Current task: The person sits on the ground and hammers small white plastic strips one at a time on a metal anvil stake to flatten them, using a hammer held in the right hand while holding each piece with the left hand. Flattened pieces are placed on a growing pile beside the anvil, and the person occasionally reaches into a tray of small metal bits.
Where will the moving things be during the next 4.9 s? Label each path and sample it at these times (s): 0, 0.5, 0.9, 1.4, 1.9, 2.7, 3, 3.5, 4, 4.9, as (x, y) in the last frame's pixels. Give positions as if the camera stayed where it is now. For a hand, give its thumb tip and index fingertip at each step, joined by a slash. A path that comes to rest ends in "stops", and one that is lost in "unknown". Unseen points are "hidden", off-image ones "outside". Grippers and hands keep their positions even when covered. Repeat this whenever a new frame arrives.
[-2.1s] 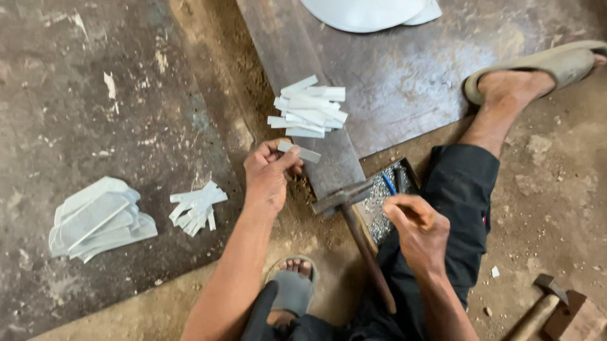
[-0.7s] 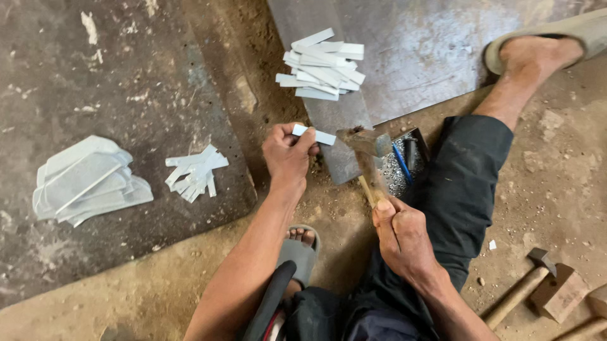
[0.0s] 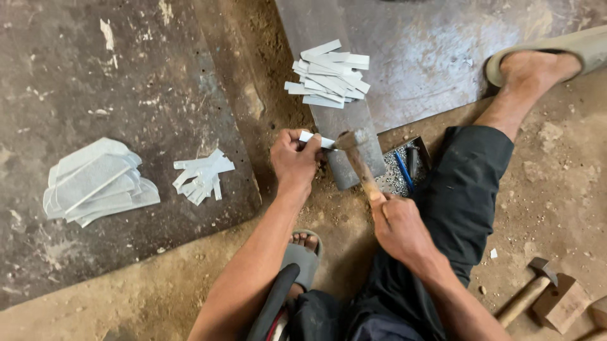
wooden-handled metal hammer: (365, 177) (407, 201) (373, 205) (367, 214) (367, 214) (367, 214) (367, 214) (367, 214) (369, 203) (364, 176)
small white strip: hidden hidden hidden hidden hidden hidden (305, 108) (308, 133) (319, 136) (319, 134)
left hand: (318, 137)/(309, 137) (317, 137)/(307, 138) (309, 133)/(302, 129) (201, 155)/(190, 128) (321, 53)/(317, 36) (318, 29)/(323, 14) (302, 108)/(296, 106) (304, 128)/(299, 135) (317, 132)/(310, 136) (317, 130)/(311, 137)
right hand: (369, 199)/(378, 220) (399, 223)/(385, 237) (383, 213)/(370, 242) (377, 204)/(374, 206) (384, 204)/(386, 206) (375, 206)/(379, 200) (389, 193)/(392, 188) (340, 146)/(336, 142) (360, 230)/(375, 225) (373, 203)/(375, 218)

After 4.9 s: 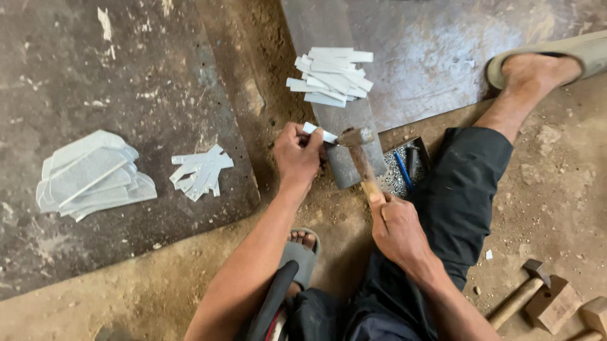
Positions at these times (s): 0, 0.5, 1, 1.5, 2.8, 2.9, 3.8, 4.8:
wooden-handled metal hammer: (367, 175) (386, 183) (375, 171) (363, 216) (363, 216) (363, 216) (363, 216) (366, 204)
small white strip: (321, 133) (320, 131) (322, 133) (236, 135) hidden hidden hidden hidden
small white strip: hidden hidden hidden hidden (367, 1) (355, 22) (291, 141) (320, 140)
left hand: (319, 128)/(313, 135) (318, 128)/(311, 134) (317, 130)/(308, 138) (237, 144)/(234, 131) (354, 16)/(345, 32) (338, 53)/(327, 59) (282, 132)/(277, 132) (311, 136)/(305, 141)
right hand: (374, 203)/(376, 218) (394, 199)/(375, 221) (377, 196)/(380, 220) (383, 206)/(381, 202) (366, 205)/(371, 212) (363, 202)/(368, 207) (380, 191)/(381, 187) (356, 218)/(375, 205)

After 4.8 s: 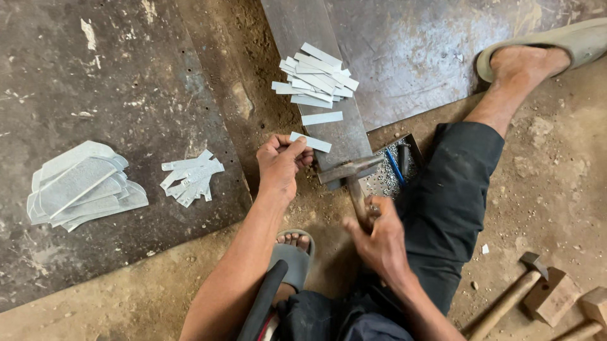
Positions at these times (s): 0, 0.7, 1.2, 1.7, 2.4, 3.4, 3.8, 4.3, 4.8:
wooden-handled metal hammer: (359, 204) (362, 180) (365, 185) (414, 203) (367, 211) (367, 211) (367, 211) (367, 211) (364, 200)
small white strip: (310, 142) (310, 141) (311, 141) (311, 143) (237, 145) (223, 174) stops
small white strip: (322, 118) (322, 118) (322, 118) (322, 118) (322, 118) (321, 117) (305, 132) (295, 135) (309, 138)
left hand: (302, 138)/(296, 143) (304, 139)/(297, 144) (305, 138)/(298, 141) (304, 139)/(297, 144) (236, 154)/(237, 146) (308, 118)/(291, 126) (291, 123)/(286, 131) (289, 133)/(282, 131) (304, 134)/(296, 133)
right hand: (350, 219)/(369, 204) (372, 207)/(374, 223) (370, 210)/(375, 224) (404, 223)/(385, 239) (381, 196)/(380, 193) (386, 176)/(387, 185) (396, 174)/(393, 177) (319, 142)/(327, 141) (359, 223)/(377, 222)

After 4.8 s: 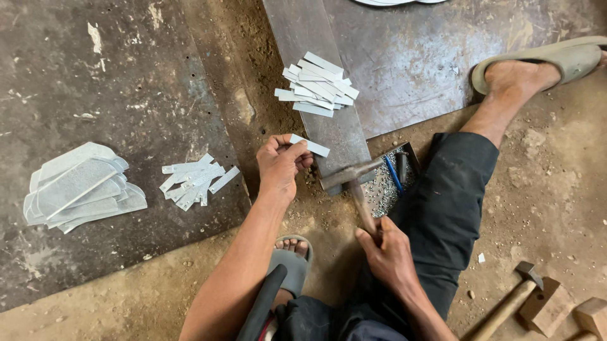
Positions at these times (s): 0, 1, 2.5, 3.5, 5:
wooden-handled metal hammer: (362, 207) (363, 184) (358, 218) stops
left hand: (304, 141)/(296, 140) (305, 142)/(295, 141) (216, 167)/(209, 141) (314, 76)/(319, 68) (298, 135)/(292, 138)
right hand: (357, 230)/(374, 229) (367, 206)/(369, 223) (373, 205)/(367, 201) (371, 199)/(374, 206) (335, 156)/(336, 152)

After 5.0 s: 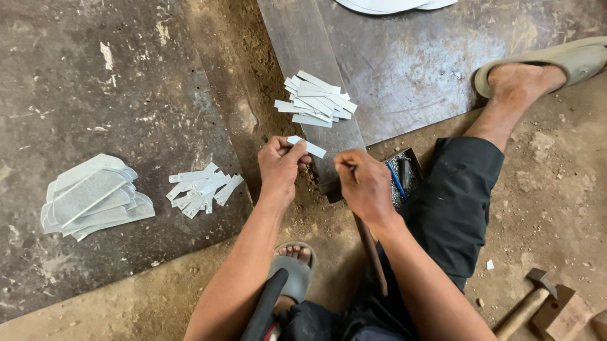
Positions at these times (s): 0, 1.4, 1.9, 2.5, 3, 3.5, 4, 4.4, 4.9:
wooden-handled metal hammer: (364, 230) (370, 190) (362, 185) (384, 198) (372, 215) (360, 225) stops
small white strip: (306, 146) (318, 150) (318, 149) (319, 152) (319, 151) (211, 172) hidden hidden hidden
left hand: (303, 141)/(297, 144) (315, 147)/(308, 148) (316, 148)/(310, 149) (315, 147)/(306, 151) (314, 149)/(306, 153) (212, 178)/(211, 158) (313, 91)/(326, 78) (310, 87)/(319, 80) (327, 91)/(320, 92)
right hand: (339, 162)/(340, 159) (382, 214)/(380, 234) (375, 216)/(379, 233) (396, 222)/(376, 240) (378, 222)/(376, 253) (378, 210)/(374, 205) (385, 211)/(387, 212) (389, 211)/(390, 211) (385, 211)/(385, 211)

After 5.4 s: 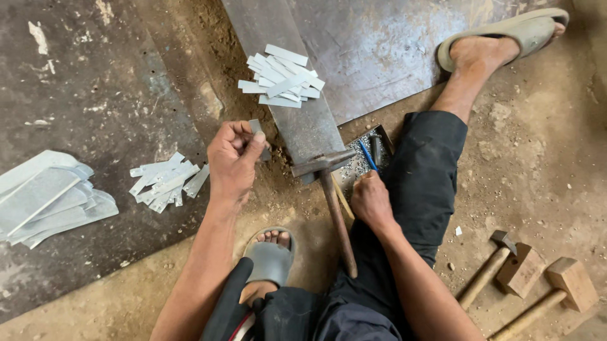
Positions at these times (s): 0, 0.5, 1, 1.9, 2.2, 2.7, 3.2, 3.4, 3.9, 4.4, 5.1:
wooden-handled metal hammer: (334, 204) (334, 204) (334, 204) (343, 171) (339, 172) (333, 169) (387, 198) (351, 177) (337, 201) stops
small white strip: (260, 139) (280, 134) (277, 137) (284, 138) (285, 139) (282, 136) (284, 139) (284, 138) (187, 160) hidden hidden
small white strip: (287, 84) (287, 84) (287, 84) (287, 84) (287, 84) (287, 84) (287, 84) (287, 84) (287, 84) (278, 106) (267, 133)
left hand: (262, 135)/(253, 132) (273, 126)/(267, 130) (268, 132)/(261, 136) (277, 132)/(267, 136) (279, 132)/(269, 135) (279, 132)/(270, 137) (278, 133)/(268, 139) (277, 132)/(267, 138) (193, 160)/(193, 148) (289, 91)/(279, 80) (268, 130)/(262, 134)
right hand: (360, 181)/(360, 182) (354, 167)/(353, 165) (305, 145)/(305, 140) (357, 199)/(353, 215) (351, 194)/(350, 205) (344, 193)/(354, 210) (351, 209)/(352, 221) (359, 197)/(356, 221) (356, 189)/(351, 183) (353, 192)/(355, 196) (369, 172)/(367, 169)

